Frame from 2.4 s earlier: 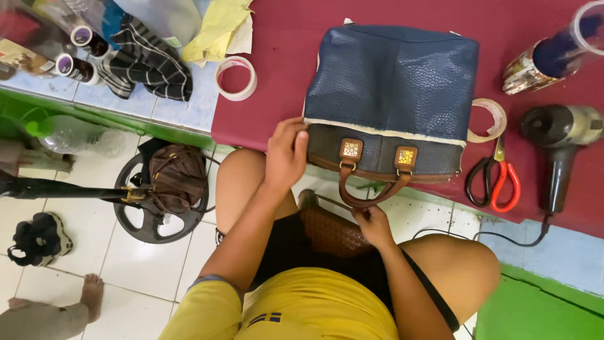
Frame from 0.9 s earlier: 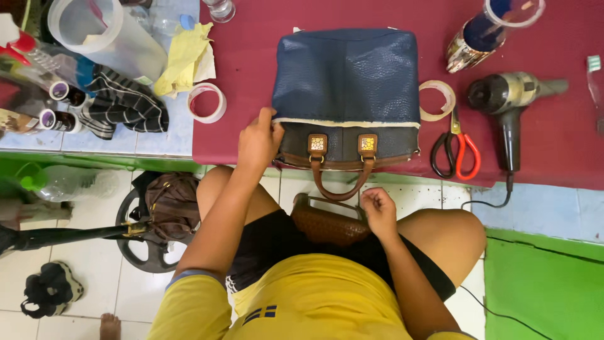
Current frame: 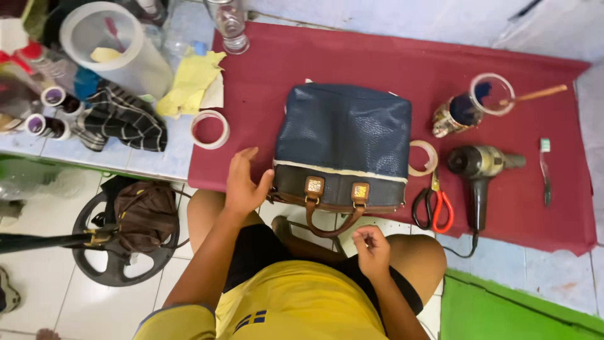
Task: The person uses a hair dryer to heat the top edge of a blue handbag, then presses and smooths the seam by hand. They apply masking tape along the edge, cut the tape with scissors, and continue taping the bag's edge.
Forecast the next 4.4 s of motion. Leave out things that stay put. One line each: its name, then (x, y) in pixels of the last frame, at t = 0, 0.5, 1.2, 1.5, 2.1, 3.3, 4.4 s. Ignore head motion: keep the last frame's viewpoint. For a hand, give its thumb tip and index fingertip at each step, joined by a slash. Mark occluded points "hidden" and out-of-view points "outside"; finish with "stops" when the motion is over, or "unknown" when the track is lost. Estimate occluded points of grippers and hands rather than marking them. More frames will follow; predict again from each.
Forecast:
cream masking tape roll: (422, 158) (419, 158) (402, 171) (314, 195) (272, 216) (322, 235) (341, 245)
left hand: (271, 170)/(258, 150) (248, 169)/(243, 164) (245, 175)/(236, 161) (330, 251)/(296, 172) (282, 248)/(250, 188) (324, 266)/(338, 251) (324, 238)/(324, 238)
right hand: (355, 234)/(357, 231) (421, 180)/(426, 172) (418, 195)/(411, 193) (342, 214)/(332, 212) (284, 224)/(285, 211) (338, 257)/(328, 247) (335, 259)/(349, 265)

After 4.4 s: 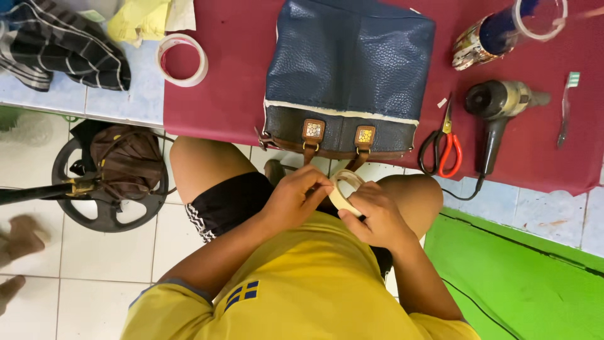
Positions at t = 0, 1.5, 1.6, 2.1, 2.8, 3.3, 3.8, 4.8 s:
cream masking tape roll: (346, 193) (354, 125) (354, 122) (359, 120) (366, 118) (371, 118) stops
left hand: (330, 187)/(330, 187) (306, 122)/(308, 123) (306, 122)/(307, 124) (306, 122)/(306, 125) (304, 121)/(304, 125) (306, 124)/(304, 125) (305, 128)/(304, 124) (303, 134)/(307, 127)
right hand: (342, 210)/(356, 214) (338, 138)/(327, 130) (338, 135)/(326, 129) (341, 134)/(331, 129) (345, 131)/(323, 122) (340, 129)/(334, 130) (340, 130)/(338, 135) (340, 132)/(328, 128)

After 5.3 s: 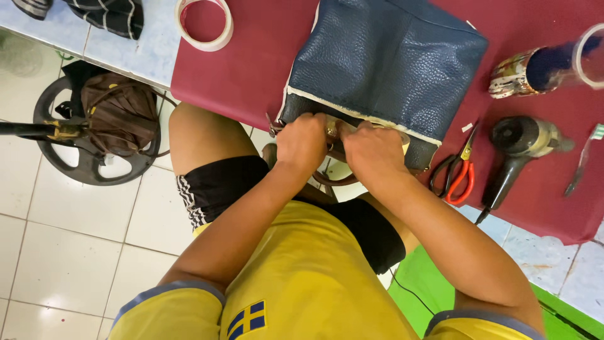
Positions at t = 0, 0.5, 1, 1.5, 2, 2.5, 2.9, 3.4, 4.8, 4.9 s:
cream masking tape roll: (393, 135) (392, 135) (392, 135) (395, 136) (366, 137) (374, 141) (377, 140) (376, 142) (386, 139) (384, 139)
scissors with red and black handles: (458, 168) (458, 168) (458, 168) (458, 168) (458, 168) (458, 168) (458, 168) (458, 168) (449, 204) (435, 223)
left hand: (314, 136)/(318, 132) (319, 138)/(324, 127) (324, 139)/(324, 127) (325, 145)/(327, 126) (323, 143)/(334, 124) (328, 142)/(336, 128) (333, 151)/(342, 126) (352, 154)/(359, 134) (362, 144)/(370, 131) (362, 145)/(370, 131)
right hand: (354, 141)/(349, 140) (355, 140)/(349, 137) (356, 139)/(342, 132) (355, 139)/(343, 131) (358, 148)/(359, 129) (355, 148)/(365, 125) (359, 148)/(380, 125) (362, 150)/(382, 131) (430, 215)/(452, 210) (413, 234)/(440, 225)

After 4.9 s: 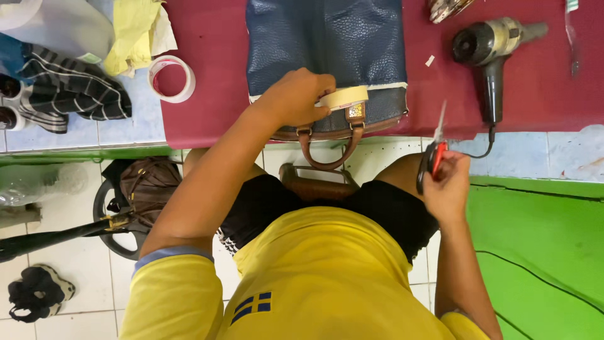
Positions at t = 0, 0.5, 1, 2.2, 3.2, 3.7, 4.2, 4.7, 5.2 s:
scissors with red and black handles: (435, 153) (334, 180) (323, 167) (322, 155) (316, 162) (317, 162) (318, 158) stops
right hand: (424, 174)/(443, 154) (318, 191)/(338, 183) (307, 172)/(327, 172) (317, 162)/(330, 162) (306, 167)/(324, 169) (305, 169)/(324, 169) (312, 166)/(323, 162) (308, 161)/(326, 162) (310, 163)/(328, 163)

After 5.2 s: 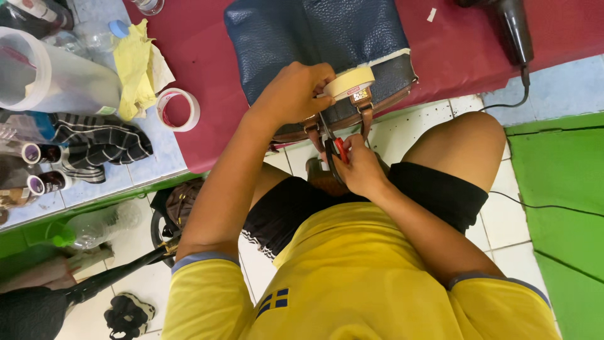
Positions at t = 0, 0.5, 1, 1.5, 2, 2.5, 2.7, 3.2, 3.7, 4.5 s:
cream masking tape roll: (349, 81) (380, 43) (221, 140) (220, 155) (215, 150) (215, 151) (214, 153) (218, 153) (215, 157) (280, 131)
scissors with red and black handles: (335, 146) (421, 151) (442, 65) (442, 70) stops
left hand: (328, 101)/(329, 91) (349, 85)/(346, 59) (234, 159)/(219, 153) (231, 172)/(215, 167) (225, 168)/(209, 161) (225, 171)/(210, 163) (224, 174)/(210, 164) (228, 175)/(214, 166) (225, 176)/(209, 169) (270, 155)/(271, 149)
right hand: (327, 156)/(346, 151) (409, 159)/(429, 150) (439, 86)/(454, 71) (318, 120)/(309, 108) (317, 124)/(312, 116) (299, 127)/(294, 112) (296, 126)/(291, 113) (298, 129)/(291, 117) (304, 128)/(302, 107) (315, 159)/(321, 146)

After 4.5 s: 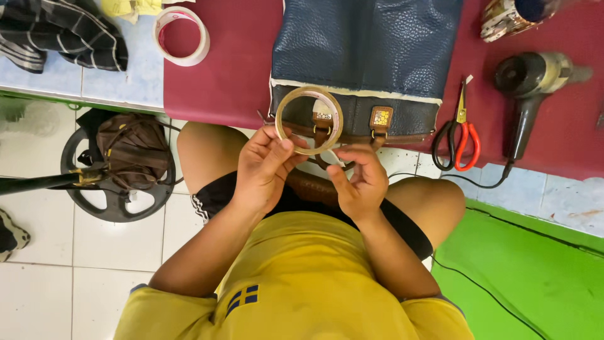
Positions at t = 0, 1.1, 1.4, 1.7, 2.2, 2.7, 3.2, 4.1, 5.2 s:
cream masking tape roll: (309, 120) (317, 194) (315, 200) (310, 199) (311, 193) (329, 163) (321, 169) (327, 156) (330, 177)
left hand: (289, 141)/(288, 133) (320, 226)/(309, 205) (316, 228)/(304, 219) (315, 227)/(301, 220) (319, 221)/(308, 213) (340, 180)/(331, 172) (335, 192)/(331, 182) (328, 177)/(328, 172) (337, 181)/(335, 178)
right hand: (331, 165)/(341, 154) (340, 207)/(344, 204) (347, 195)/(346, 192) (341, 192)/(340, 188) (340, 182)/(340, 164) (338, 127)/(337, 112) (360, 124)/(356, 124) (338, 111)/(338, 113) (347, 103)/(344, 112)

